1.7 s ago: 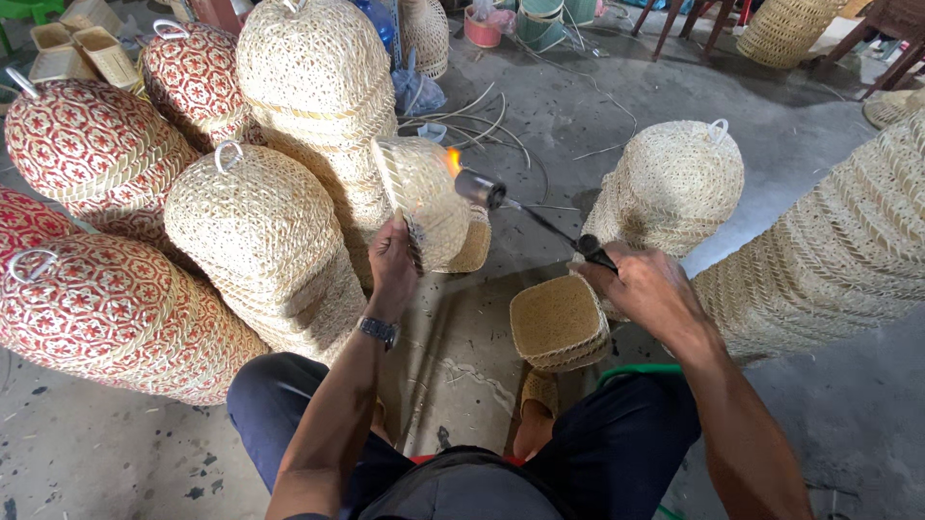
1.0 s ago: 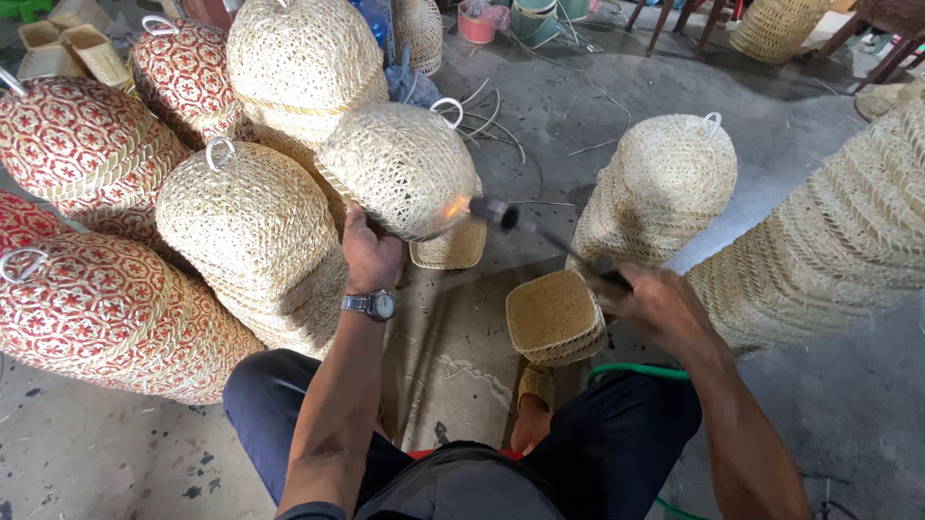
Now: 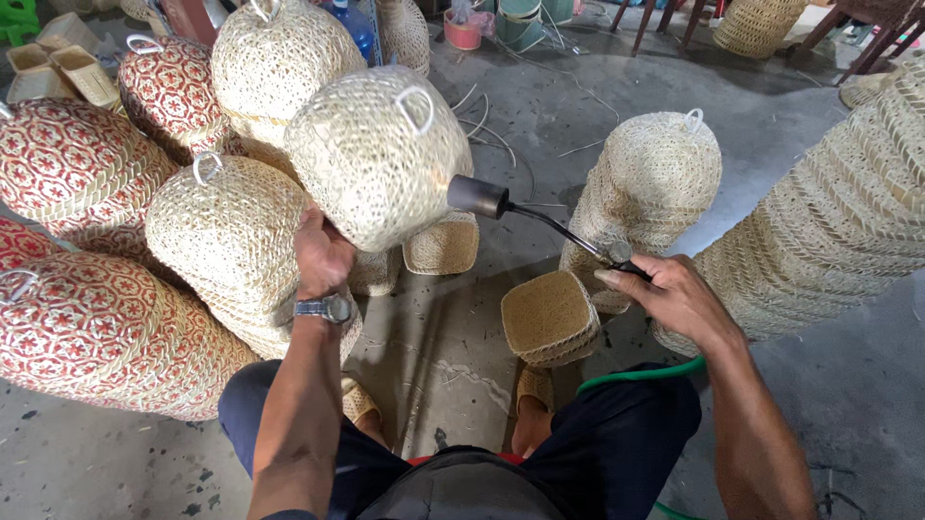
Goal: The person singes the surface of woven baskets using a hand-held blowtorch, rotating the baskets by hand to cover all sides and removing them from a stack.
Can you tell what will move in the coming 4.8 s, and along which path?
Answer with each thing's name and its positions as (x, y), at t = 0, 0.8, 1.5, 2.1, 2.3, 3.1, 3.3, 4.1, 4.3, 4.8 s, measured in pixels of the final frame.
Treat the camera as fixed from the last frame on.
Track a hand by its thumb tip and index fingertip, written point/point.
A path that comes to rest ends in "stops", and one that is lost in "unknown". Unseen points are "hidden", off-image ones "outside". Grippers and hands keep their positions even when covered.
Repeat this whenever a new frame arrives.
gas blowtorch: (546, 221) (578, 204) (564, 198) (500, 160) (508, 156) (572, 185) (551, 186) (528, 224) (483, 263) (467, 253)
woven dome basket with white loop: (379, 156) (392, 192) (390, 173) (443, 192) (446, 191) (459, 224) (476, 278) (472, 329) (457, 281) (452, 238)
left hand: (309, 203)/(324, 188) (296, 178)/(306, 170) (414, 239)/(414, 239) (451, 283)/(457, 271) (453, 283)/(458, 272) (499, 305)/(501, 286) (507, 328)/(492, 296) (420, 348)/(425, 349) (417, 318)/(415, 316) (419, 296)/(421, 284)
right hand: (607, 277)/(611, 274) (635, 259)/(639, 275) (617, 253)/(617, 244) (550, 214)/(560, 201) (555, 205)/(573, 201) (536, 258)/(543, 276) (550, 267)/(557, 275) (550, 282)/(560, 286) (528, 308)/(531, 295) (503, 304)/(508, 296)

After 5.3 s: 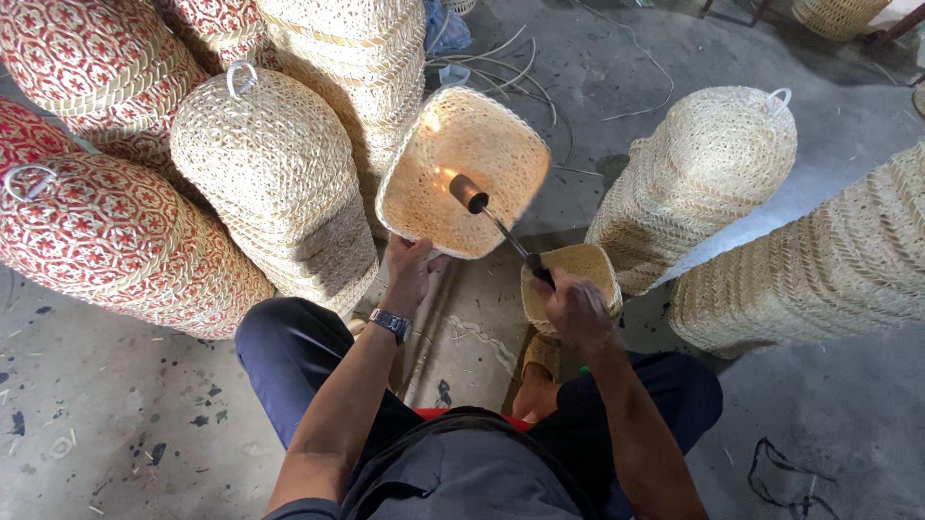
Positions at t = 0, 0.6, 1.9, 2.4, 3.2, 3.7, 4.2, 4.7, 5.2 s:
gas blowtorch: (500, 228) (518, 247) (554, 172) (577, 190) (504, 236) (519, 221) (539, 231) (565, 213) (545, 235)
woven dome basket with white loop: (464, 172) (431, 148) (460, 159) (467, 169) (496, 182) (496, 179) (458, 150) (462, 180) (475, 214)
left hand: (430, 238)/(421, 221) (416, 223)/(401, 201) (433, 227)/(428, 216) (437, 232)/(433, 219) (440, 225)/(450, 222) (428, 226)/(447, 220) (409, 218)/(414, 205) (403, 206)/(403, 213) (402, 194)/(398, 207)
right hand: (533, 280)/(548, 269) (555, 299)/(569, 297) (584, 238)/(601, 235) (598, 258)/(608, 256) (545, 277)/(555, 271) (564, 278)/(569, 272) (582, 284)/(590, 266) (597, 274)/(616, 276) (592, 290)/(599, 277)

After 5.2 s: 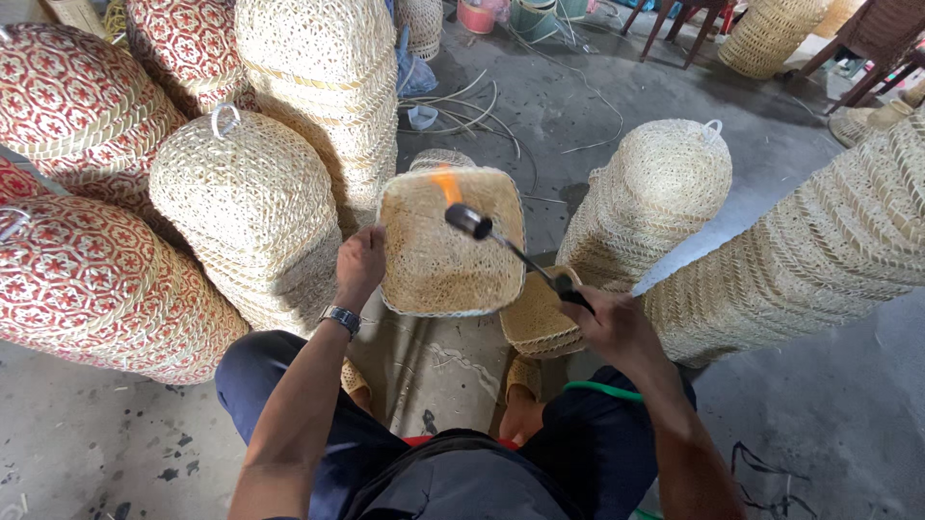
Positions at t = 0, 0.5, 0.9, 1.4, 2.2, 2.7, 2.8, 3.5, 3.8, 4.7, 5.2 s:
gas blowtorch: (517, 256) (531, 218) (518, 200) (521, 205) (556, 232) (578, 234) (602, 223) (605, 202) (592, 188) (560, 175) (614, 181)
woven dome basket with white loop: (451, 241) (439, 265) (455, 298) (460, 261) (386, 179) (312, 109) (251, 93) (217, 138) (217, 140) (234, 148) (234, 148)
woven dome basket with white loop: (542, 311) (542, 311) (542, 311) (542, 311) (542, 311) (542, 311) (542, 311) (542, 311) (542, 311) (542, 311) (554, 289)
woven dome basket with white loop: (549, 348) (549, 348) (549, 348) (549, 348) (549, 348) (549, 348) (549, 348) (549, 348) (549, 348) (549, 348) (566, 322)
left hand: (380, 225)/(377, 238) (373, 231)/(368, 241) (397, 246)/(388, 244) (456, 307)/(458, 311) (311, 222)/(338, 204) (268, 187)/(278, 168) (219, 177)/(231, 169) (141, 163)/(103, 181) (258, 128)/(149, 75) (377, 249)/(366, 239) (545, 346)/(529, 320)
right hand: (565, 304)/(570, 292) (564, 283)/(576, 280) (523, 273)/(545, 285) (550, 269)/(549, 277) (611, 286)/(617, 315) (616, 290)/(613, 314) (626, 286)/(624, 314) (627, 267)/(625, 294) (610, 250)/(607, 276) (572, 224)/(568, 249) (617, 235)/(612, 253)

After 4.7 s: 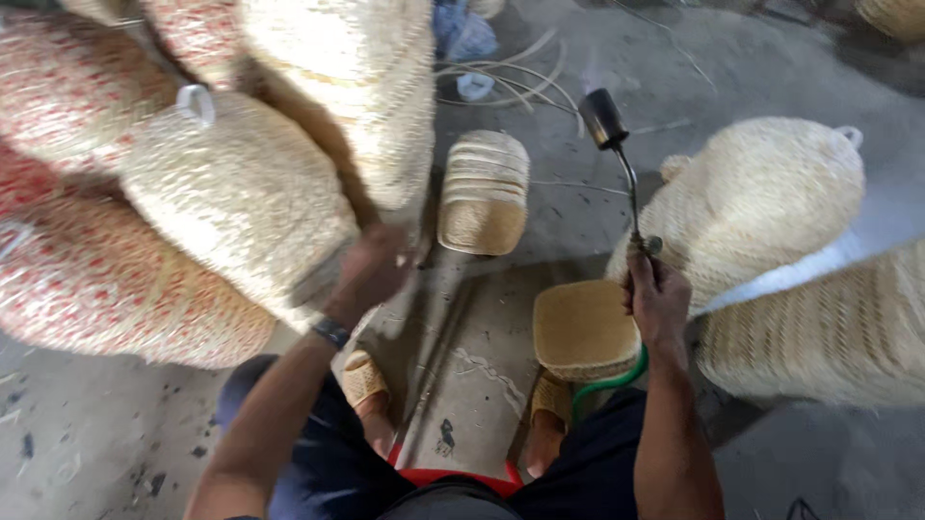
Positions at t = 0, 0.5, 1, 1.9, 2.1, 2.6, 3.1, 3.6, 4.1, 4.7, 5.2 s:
gas blowtorch: (632, 188) (702, 198) (646, 203) (509, 246) (497, 251) (608, 276) (669, 228) (614, 243) (633, 226) (627, 230) (619, 237)
woven dome basket with white loop: (585, 326) (604, 308) (557, 319) (473, 325) (465, 327) (509, 327) (490, 277) (444, 225) (395, 213) (372, 195) (361, 164)
woven dome basket with white loop: (590, 370) (615, 346) (578, 341) (506, 298) (498, 297) (546, 380) stops
left hand: (409, 253)/(399, 239) (589, 362)/(575, 328) (561, 355)/(557, 351) (505, 292)/(518, 300) (504, 295)/(506, 315) (524, 318)/(512, 324) (445, 257)/(451, 247) (337, 172)/(347, 217) (269, 149)/(289, 180) (258, 199)/(306, 161) (279, 195)/(324, 157)
right hand: (638, 251)/(629, 279) (696, 268)/(685, 286) (646, 272)/(655, 293) (504, 299)/(528, 285) (505, 281)/(526, 278) (575, 281)/(582, 286) (678, 290)/(671, 302) (701, 317)/(705, 328) (723, 306)/(720, 293) (721, 312)/(717, 289) (702, 316)/(698, 307)

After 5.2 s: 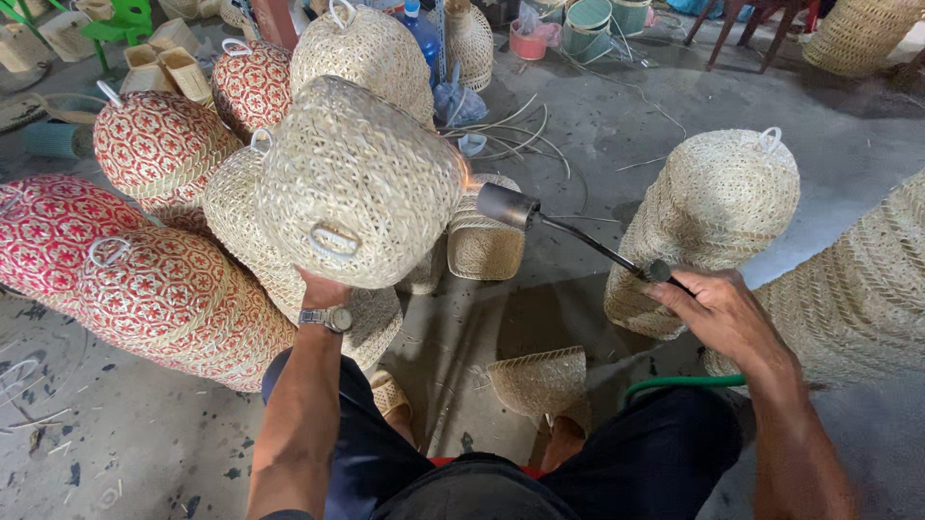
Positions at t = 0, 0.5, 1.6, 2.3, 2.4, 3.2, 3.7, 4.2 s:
gas blowtorch: (578, 234) (536, 285) (555, 223) (554, 247) (545, 253) (558, 267) (540, 266) (546, 259)
woven dome basket with white loop: (361, 182) (372, 168) (409, 219) (399, 230) (396, 231) (394, 221) (402, 211) (410, 217)
left hand: (295, 221)/(332, 192) (317, 212)/(348, 188) (337, 200)/(348, 238) (318, 216)/(328, 254) (316, 219)/(329, 254) (313, 234)/(337, 244) (340, 228)/(365, 219) (441, 257)/(431, 263)
right hand: (654, 290)/(654, 288) (603, 319)/(601, 313) (625, 272)/(630, 279) (619, 285)/(628, 298) (617, 287)/(631, 303) (615, 300)/(626, 309) (607, 305)/(604, 311) (617, 296)/(621, 302)

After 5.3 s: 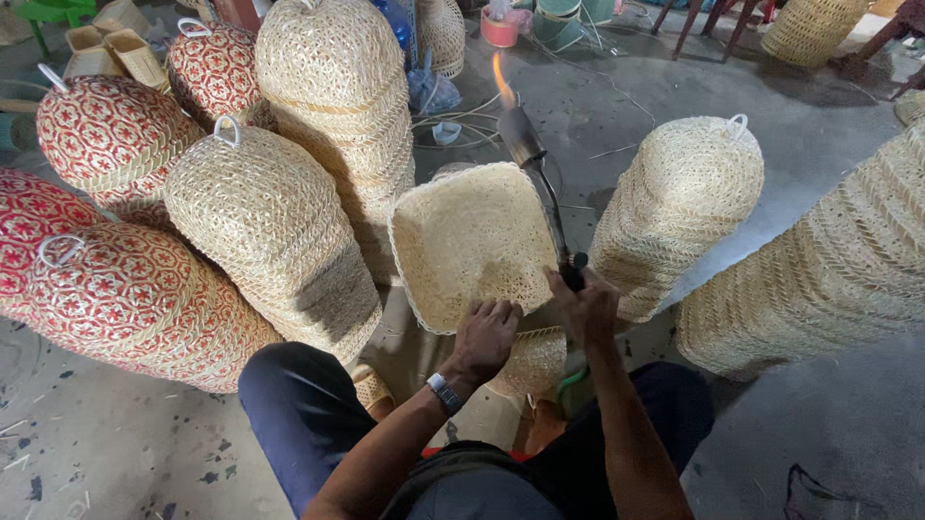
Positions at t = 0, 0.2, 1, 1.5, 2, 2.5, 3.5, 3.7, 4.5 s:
gas blowtorch: (549, 195) (549, 213) (504, 258) (467, 293) (448, 280) (468, 252) (472, 259) (480, 261) (519, 256)
woven dome basket with white loop: (474, 247) (496, 294) (493, 372) (453, 265) (439, 247) (438, 249) (426, 203) (412, 194) (392, 184)
left hand: (514, 331)/(515, 307) (495, 313)/(473, 268) (437, 374)/(441, 365) (416, 318)/(419, 306) (409, 303)/(405, 289) (410, 302)/(406, 290) (404, 273)/(404, 255) (396, 268)/(390, 247) (394, 261)/(387, 249)
right hand: (551, 275)/(563, 285) (565, 285)/(578, 293) (543, 309)/(560, 311) (503, 332)/(510, 322) (497, 326)/(500, 316) (514, 302)/(522, 295) (510, 300)/(523, 300) (514, 306)/(532, 303) (555, 310)/(567, 307)

